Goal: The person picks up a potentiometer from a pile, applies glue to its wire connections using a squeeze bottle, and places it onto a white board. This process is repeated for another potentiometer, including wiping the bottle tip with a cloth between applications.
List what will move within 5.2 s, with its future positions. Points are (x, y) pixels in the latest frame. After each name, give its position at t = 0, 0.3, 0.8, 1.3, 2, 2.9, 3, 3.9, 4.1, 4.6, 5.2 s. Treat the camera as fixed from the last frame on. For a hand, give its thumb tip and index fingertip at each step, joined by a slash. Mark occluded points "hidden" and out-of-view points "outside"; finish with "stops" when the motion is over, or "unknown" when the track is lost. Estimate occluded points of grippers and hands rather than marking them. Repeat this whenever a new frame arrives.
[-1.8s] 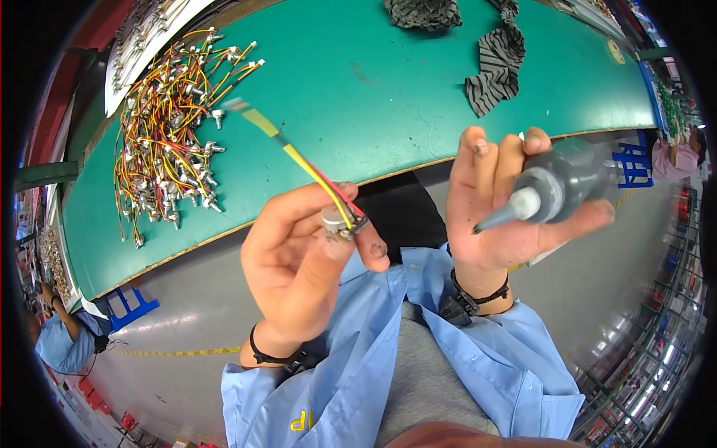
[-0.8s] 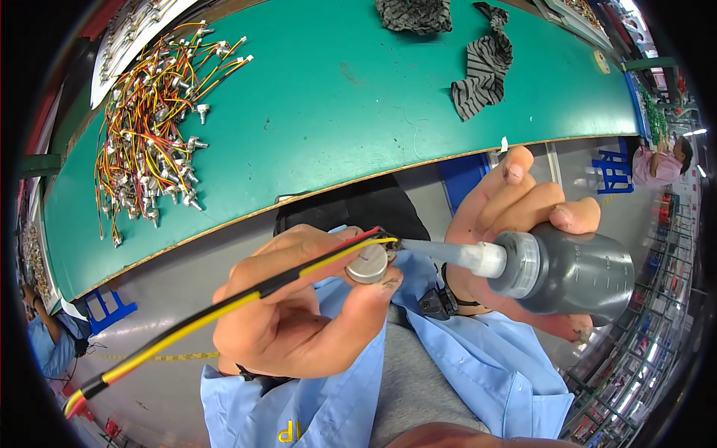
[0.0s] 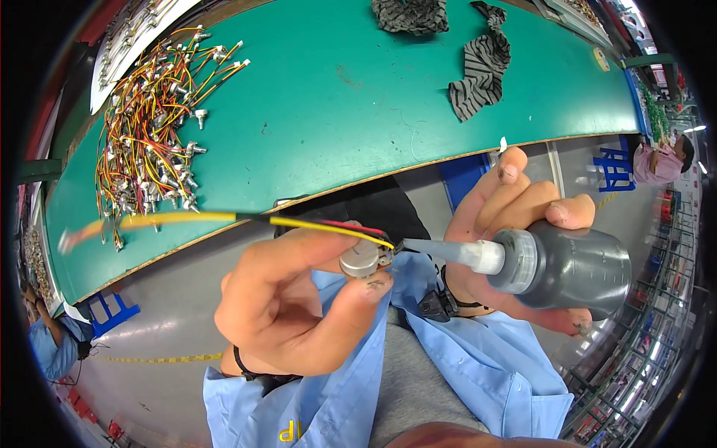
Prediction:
dark glue squeeze bottle: (551, 265) (550, 265) (546, 264) (547, 189) (508, 82) (510, 81) (511, 86) (510, 88) (509, 86) (516, 105) (516, 123)
potentiometer with colored wires: (362, 259) (361, 246) (349, 244) (281, 185) outside hidden outside outside hidden hidden hidden
left hand: (367, 284)/(333, 234) (358, 270)/(342, 213) (338, 266)/(350, 210) (269, 213)/(287, 148) outside unknown
right hand: (577, 349)/(561, 210) (576, 351)/(558, 214) (576, 349)/(553, 216) (593, 225)/(540, 131) (544, 96)/(487, 56) (540, 91)/(497, 58) (541, 99)/(499, 65) (544, 99)/(506, 65) (541, 98)/(507, 60) (562, 121)/(493, 76) (560, 129)/(496, 94)

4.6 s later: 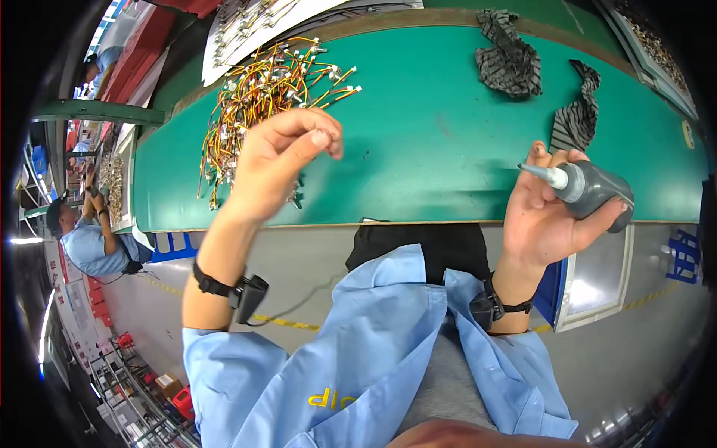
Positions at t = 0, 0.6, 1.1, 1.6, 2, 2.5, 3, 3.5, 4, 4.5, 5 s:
dark glue squeeze bottle: (589, 189) (586, 204) (579, 203) (568, 197) (568, 200) (570, 193) (569, 193) (567, 190) (544, 183) stops
left hand: (331, 141)/(334, 141) (340, 188)/(346, 171) (334, 214)/(336, 213) (308, 196)/(311, 193) (312, 145)/(314, 142) (350, 173)/(344, 169) (389, 228)/(388, 224) (397, 253)/(400, 262) (409, 275)/(374, 275) (392, 292)/(329, 295) (403, 309)/(333, 319)
right hand: (625, 215)/(577, 156) (622, 221)/(576, 172) (615, 220)/(565, 170) (606, 213)/(552, 165) (609, 214)/(554, 168) (609, 210)/(560, 160) (610, 212)/(559, 159) (608, 201)/(554, 150) (590, 184)/(521, 142) stops

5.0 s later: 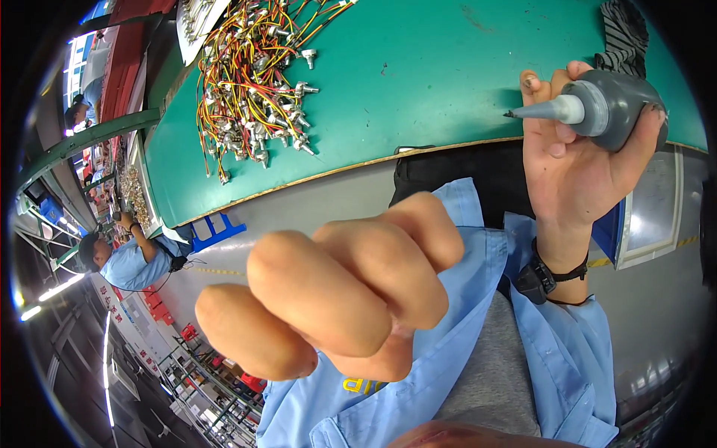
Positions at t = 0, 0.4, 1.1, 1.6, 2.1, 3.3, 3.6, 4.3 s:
left hand: (442, 317)/(328, 361) (425, 339)/(331, 373) (434, 339)/(348, 381) (438, 336)/(352, 379) (443, 342)/(358, 368) (271, 90)/(263, 87) (275, 76)/(280, 59) (379, 129)/(388, 117)

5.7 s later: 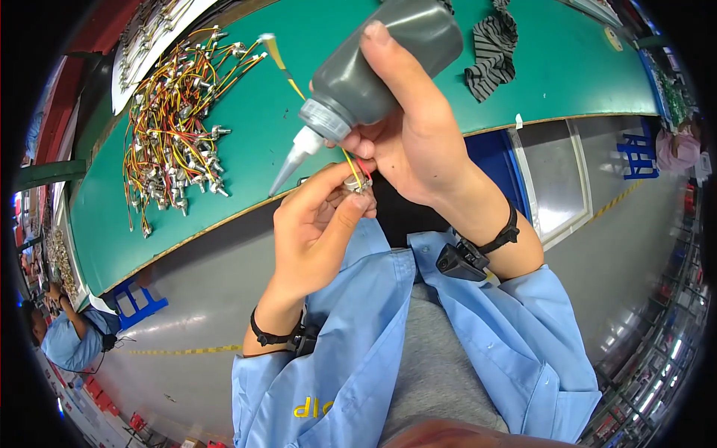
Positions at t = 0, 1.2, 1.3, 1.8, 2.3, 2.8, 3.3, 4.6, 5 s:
dark glue squeeze bottle: (370, 73) (569, 116) (569, 115) (546, 116) (528, 99) (531, 95) (543, 102) (574, 213) (573, 208)
potentiometer with colored wires: (357, 185) (465, 69) (466, 67) (463, 80) (486, 97) (438, 76) (394, 100) (434, 198) (437, 198)
gray striped cloth: (493, 53) (493, 53) (493, 53) (493, 53) (489, 55) (455, 62) (407, 50) stops
left hand: (364, 198)/(367, 167) (476, 76)/(472, 71) (476, 76)/(474, 70) (474, 92)/(473, 79) (488, 119)/(490, 90) (448, 89)/(445, 68) (399, 109)/(398, 92) (414, 197)/(415, 163) (413, 199)/(418, 164)
right hand: (384, 26)/(345, 83) (588, 118)/(560, 98) (582, 112)/(557, 95) (551, 109)/(539, 87) (560, 94)/(526, 80) (551, 84)/(519, 78) (574, 96)/(518, 68) (605, 295)/(582, 168) (609, 283)/(576, 163)

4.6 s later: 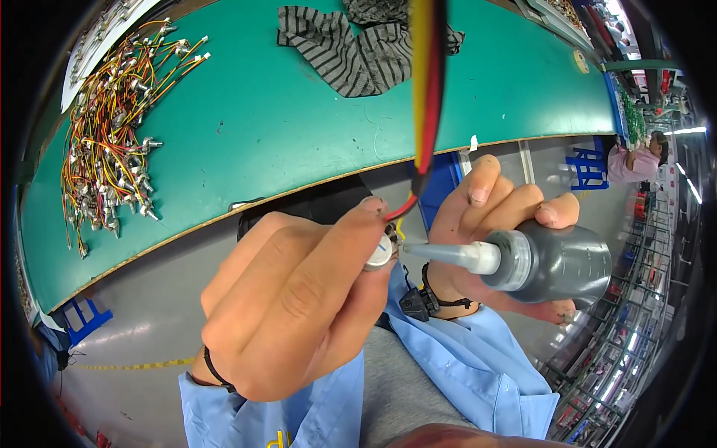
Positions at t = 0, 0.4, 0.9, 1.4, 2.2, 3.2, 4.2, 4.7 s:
dark glue squeeze bottle: (540, 261) (539, 255) (540, 250) (540, 249) (539, 252) (540, 250) (538, 249) (542, 242)
left hand: (358, 242)/(362, 212) (357, 243)/(365, 212) (358, 241)/(366, 210) (369, 250)/(368, 206) (388, 261)/(389, 200) (386, 266)/(395, 210) (384, 266)/(406, 208) (387, 256)/(407, 203)
right hand: (567, 338)/(556, 217) (571, 327)/(549, 210) (573, 321)/(550, 207) (572, 319)/(550, 208) (575, 318)/(544, 212) (574, 312)/(546, 210) (572, 309)/(545, 212) (582, 295)/(553, 197)

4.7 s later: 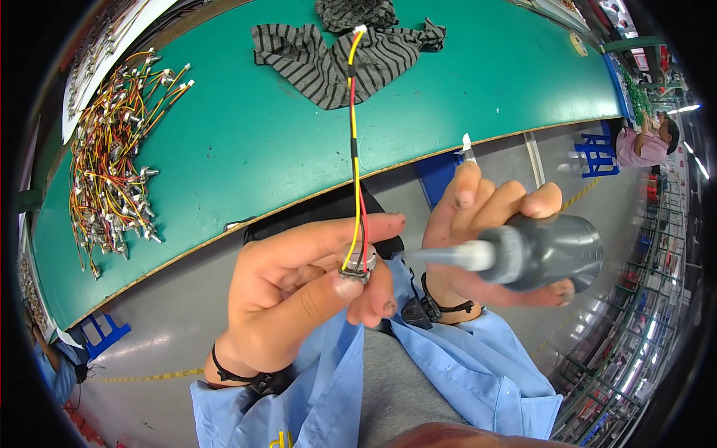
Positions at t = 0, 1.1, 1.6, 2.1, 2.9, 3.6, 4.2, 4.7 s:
dark glue squeeze bottle: (532, 252) (527, 240) (525, 241) (537, 238) (512, 270) (506, 281) (515, 299) (514, 295)
potentiometer with colored wires: (358, 262) (363, 264) (364, 270) (365, 271) (353, 242) (349, 251) (348, 261) (343, 251)
left hand: (357, 278)/(385, 218) (357, 284)/(392, 220) (361, 288)/(395, 223) (353, 282)/(406, 223) (342, 259)/(375, 189) (339, 269)/(379, 196) (343, 276)/(379, 200) (332, 267)/(367, 195)
right hand: (579, 306)/(541, 202) (584, 296)/(522, 192) (582, 295)/(519, 195) (592, 285)/(539, 184) (546, 362)/(543, 199) (531, 374)/(540, 218) (522, 394)/(545, 239) (520, 387)/(544, 229)

